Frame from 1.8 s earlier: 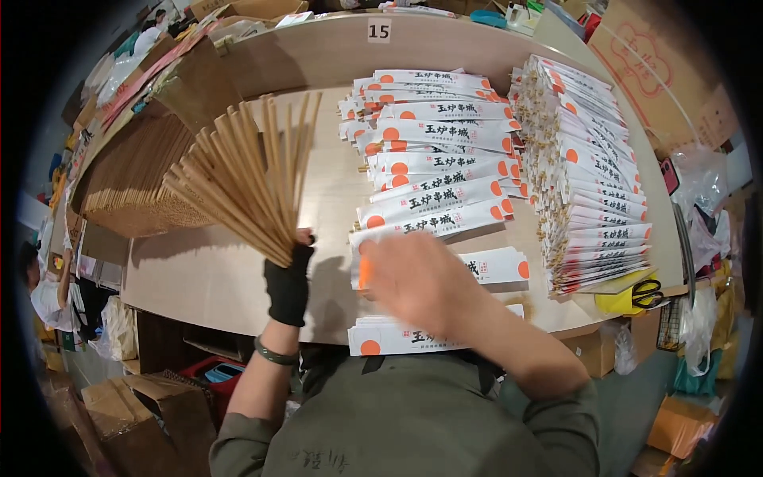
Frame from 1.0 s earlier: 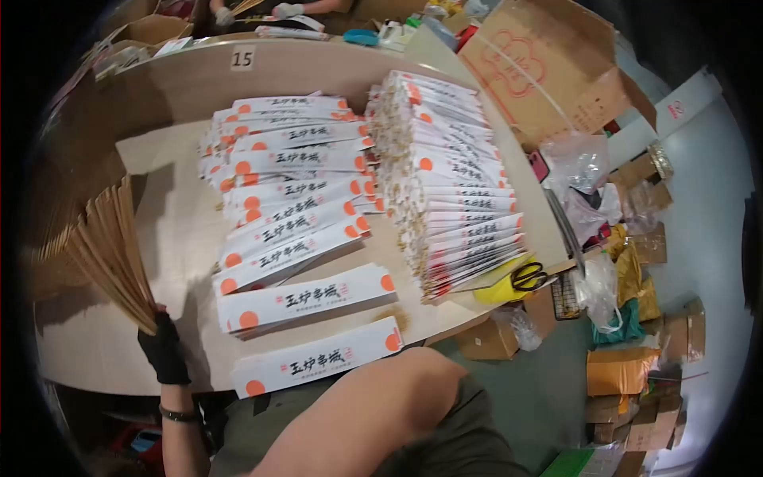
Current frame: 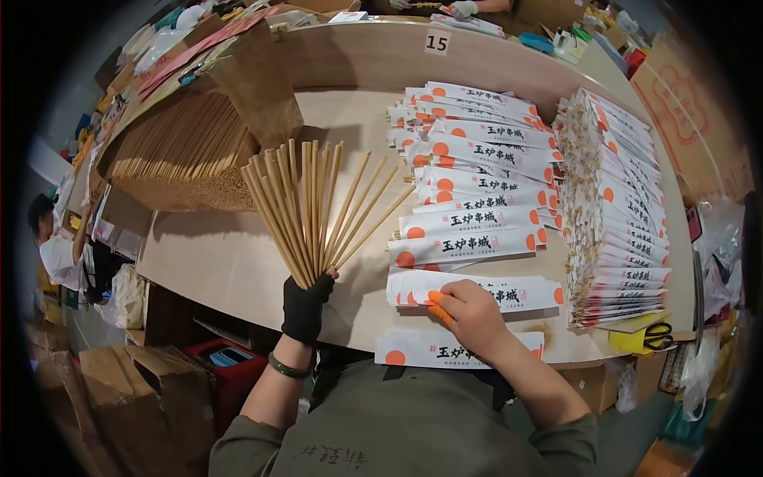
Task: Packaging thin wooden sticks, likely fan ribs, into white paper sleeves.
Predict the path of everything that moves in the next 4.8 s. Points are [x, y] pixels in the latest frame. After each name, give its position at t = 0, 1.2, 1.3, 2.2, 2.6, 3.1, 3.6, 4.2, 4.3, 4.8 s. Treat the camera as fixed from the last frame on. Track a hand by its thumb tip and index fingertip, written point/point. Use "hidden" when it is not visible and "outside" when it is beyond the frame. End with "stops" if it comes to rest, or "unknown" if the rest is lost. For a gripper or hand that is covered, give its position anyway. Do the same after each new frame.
bunch of thin wooden sticks: [308, 212] [295, 243] [306, 193] [309, 208] [308, 215] [329, 180] [296, 208] [328, 194] [337, 182] [304, 205]
white printed paper sleeve: [483, 295] [510, 277] [490, 296] hidden hidden hidden hidden hidden hidden hidden
white printed paper sleeve: hidden hidden hidden [516, 280] [517, 283] [470, 236] [470, 236] [470, 236] hidden hidden
white printed paper sleeve: hidden hidden hidden hidden hidden [470, 294] [486, 296] [496, 280] [481, 253] [483, 258]
left hand: [328, 274]/[330, 272] [310, 289]/[306, 271] [345, 282]/[348, 267] [322, 271]/[318, 277] [306, 269]/[297, 266] [359, 251]/[363, 250] [320, 265]/[323, 269] [351, 273]/[353, 266] [361, 254]/[362, 246] [325, 260]/[328, 262]
right hand: [435, 307]/[440, 302] [451, 291]/[452, 277] [419, 304]/[414, 287] [455, 275]/[470, 277] [466, 287]/[470, 281] [432, 292]/[428, 273] [440, 301]/[449, 297] [424, 292]/[426, 270] [421, 276]/[423, 248] [437, 314]/[439, 304]

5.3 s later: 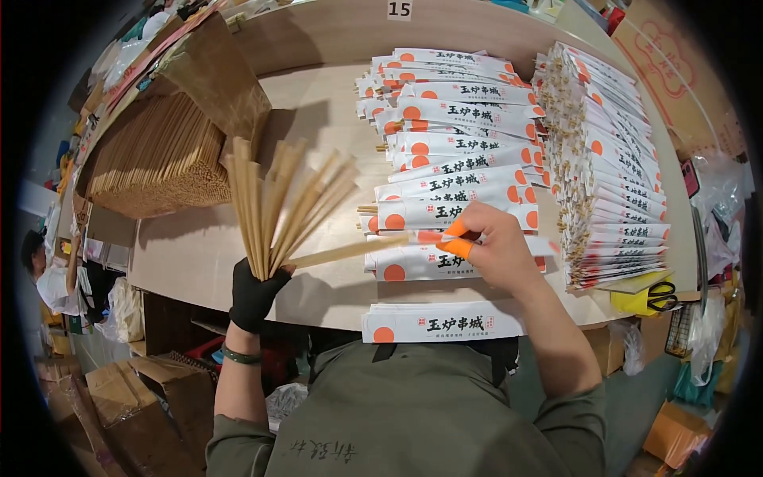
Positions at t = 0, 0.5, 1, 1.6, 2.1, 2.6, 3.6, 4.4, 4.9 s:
bunch of thin wooden sticks: [272, 209] [301, 146] [276, 138] [291, 186] [287, 205] [292, 163] [269, 208] [276, 183] [290, 205]
white printed paper sleeve: [489, 243] [460, 154] [450, 167] [453, 153] stops
white printed paper sleeve: [455, 262] [455, 262] [455, 262] [469, 262] [491, 241] [450, 194] [450, 194] [450, 194] hidden
white printed paper sleeve: hidden hidden hidden hidden [450, 260] [450, 260] [491, 253] [454, 212] [454, 212]
white printed paper sleeve: hidden hidden hidden hidden hidden hidden [442, 260] [468, 264] [493, 234]
left hand: [286, 266]/[284, 267] [341, 208]/[343, 201] [324, 199]/[322, 191] [306, 246]/[308, 246] [289, 273]/[288, 271] [321, 226]/[322, 224] [286, 265]/[280, 262] [304, 241]/[308, 237] [299, 267]/[299, 264]
right hand: [444, 244]/[453, 238] [444, 215]/[449, 194] [439, 196]/[446, 167] [428, 277]/[431, 269] [445, 243]/[453, 239] [416, 264]/[410, 245] [448, 256]/[456, 253] [418, 283]/[418, 273] [440, 233]/[451, 231]

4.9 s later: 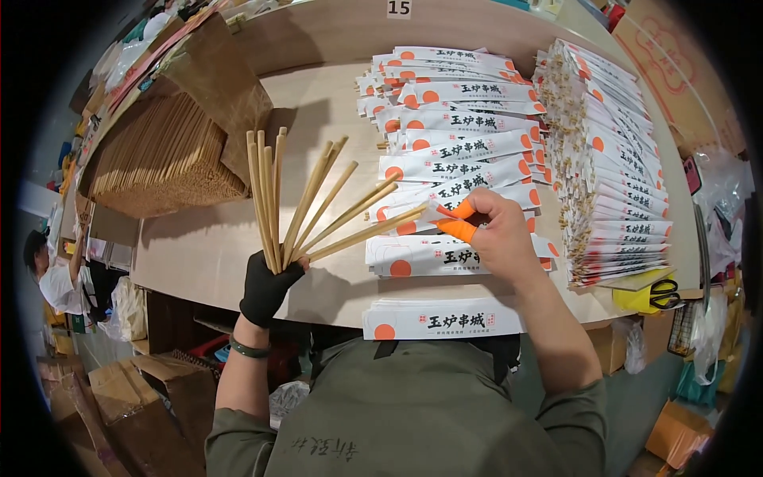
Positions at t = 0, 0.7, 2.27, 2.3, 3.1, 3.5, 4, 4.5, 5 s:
bunch of thin wooden sticks: [292, 203] [294, 171] [290, 198] [290, 198] [291, 175] [298, 156] [293, 193] [290, 193] [277, 170]
white printed paper sleeve: [495, 230] [472, 188] stops
white printed paper sleeve: [453, 256] [474, 262] [499, 234] [499, 234] [527, 216] [493, 219] [506, 222] [507, 229] [529, 208]
left hand: [301, 264]/[301, 261] [316, 229]/[320, 228] [299, 268]/[296, 267] [298, 268]/[295, 266] [312, 234]/[322, 232] [315, 226]/[318, 230] [314, 260]/[315, 265] [304, 265]/[303, 266] [316, 233]/[324, 235]
right hand: [442, 229]/[453, 227] [428, 281]/[419, 269] [443, 234]/[457, 231] [443, 235]/[457, 231] [439, 214]/[441, 205] [459, 218]/[462, 209] [462, 218]/[477, 219] [456, 228]/[470, 226] [443, 215]/[444, 211]

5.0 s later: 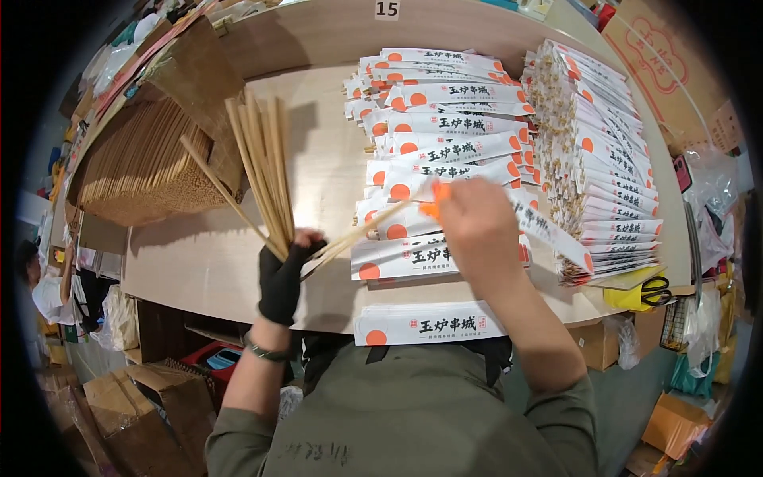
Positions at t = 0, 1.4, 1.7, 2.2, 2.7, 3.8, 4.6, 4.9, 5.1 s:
bunch of thin wooden sticks: [265, 176] [296, 223] [324, 238] [242, 147] [365, 66] [247, 181] [302, 201] [288, 219] [288, 239]
white printed paper sleeve: [432, 256] [478, 227] [489, 236] hidden hidden hidden hidden hidden hidden
white printed paper sleeve: hidden [434, 261] [434, 261] [434, 261] [434, 261] [434, 261] [448, 260] [457, 254] [467, 242]
left hand: [305, 239]/[313, 242] [303, 273]/[299, 267] [292, 275]/[288, 269] [286, 187]/[292, 196] [339, 102]/[333, 93] [293, 230]/[299, 236] [311, 259]/[316, 257] [292, 275]/[298, 274] [287, 286]/[288, 289]
right hand: [433, 220]/[434, 216] [435, 232]/[445, 229] [434, 252]/[439, 238] [477, 150]/[472, 148] [522, 152]/[530, 134] [420, 198]/[415, 174] [411, 286]/[411, 280] [412, 266]/[422, 262] [424, 250]/[436, 250]

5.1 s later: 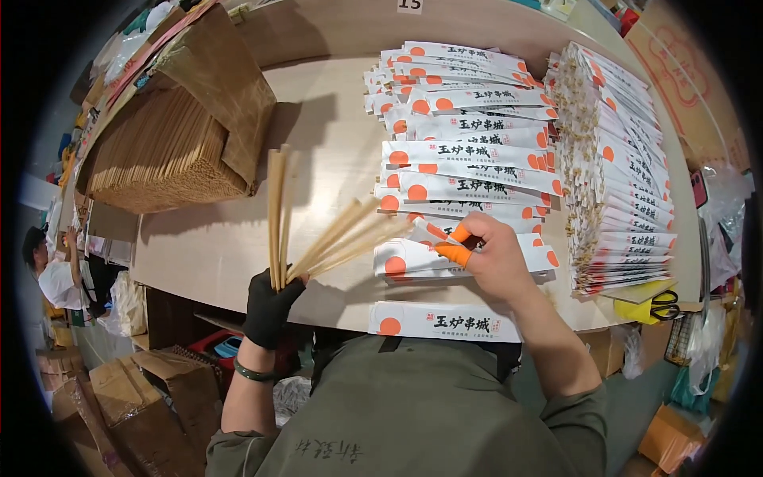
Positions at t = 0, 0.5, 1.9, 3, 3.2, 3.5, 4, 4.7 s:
bunch of thin wooden sticks: [304, 233] [277, 145] [332, 251] [308, 216] [329, 233] [322, 224] [337, 231] [296, 171]
white printed paper sleeve: [486, 246] [459, 224] [460, 216] hidden hidden hidden hidden hidden
white printed paper sleeve: hidden [460, 259] [488, 259] [463, 212] [463, 212] [463, 212] [463, 212] hidden
white printed paper sleeve: hidden hidden hidden [500, 256] [497, 256] [499, 255] [492, 257] [466, 195]
left hand: [301, 281]/[302, 283] [334, 209]/[342, 203] [299, 283]/[299, 278] [307, 275]/[305, 273] [305, 279]/[303, 274] [297, 272]/[295, 267] [306, 269]/[305, 266] [314, 226]/[322, 236]
right hand: [442, 251]/[454, 252] [412, 249]/[407, 225] [437, 276]/[443, 264] [445, 256]/[457, 256] [450, 263]/[459, 259] [450, 268]/[453, 260] [444, 272]/[444, 263] [503, 356]/[499, 363]

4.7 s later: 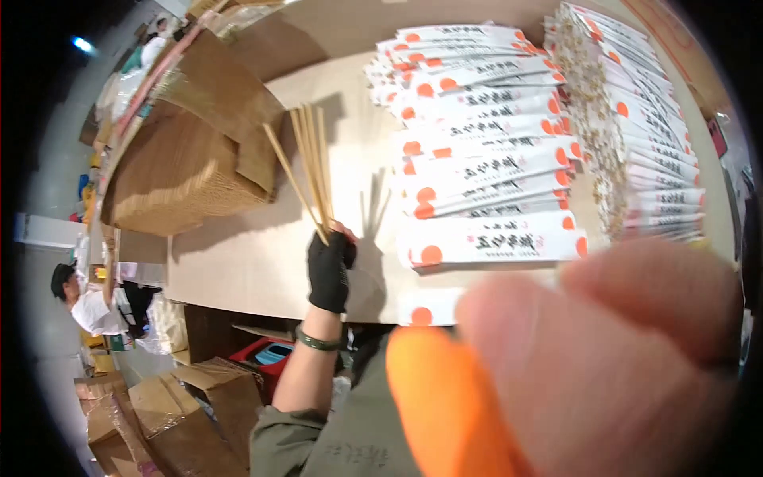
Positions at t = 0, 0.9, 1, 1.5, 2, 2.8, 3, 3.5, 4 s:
bunch of thin wooden sticks: [310, 171] [312, 174] [328, 178] [371, 202] [359, 220] [380, 166] [337, 157] [374, 217] [368, 238]
white printed paper sleeve: [498, 244] [498, 244] [498, 244] [503, 247] [526, 228] [482, 197] [486, 192] stops
white printed paper sleeve: hidden hidden hidden hidden hidden [489, 229] [489, 229] [512, 223] [521, 220]
left hand: [335, 221]/[345, 231] [335, 231]/[344, 235] [338, 233]/[346, 232] [359, 256]/[365, 256] [342, 276]/[344, 277] [374, 212]/[386, 211] [350, 211]/[360, 216] [343, 263]/[352, 272] [334, 277]/[334, 280]
right hand: [524, 330]/[518, 338] [534, 312]/[539, 296] [457, 277]/[449, 255] [458, 263]/[458, 255] [477, 234]/[487, 230] [424, 255]/[422, 238] [454, 249]/[450, 235] [465, 238]/[481, 236] [475, 232]/[484, 226]

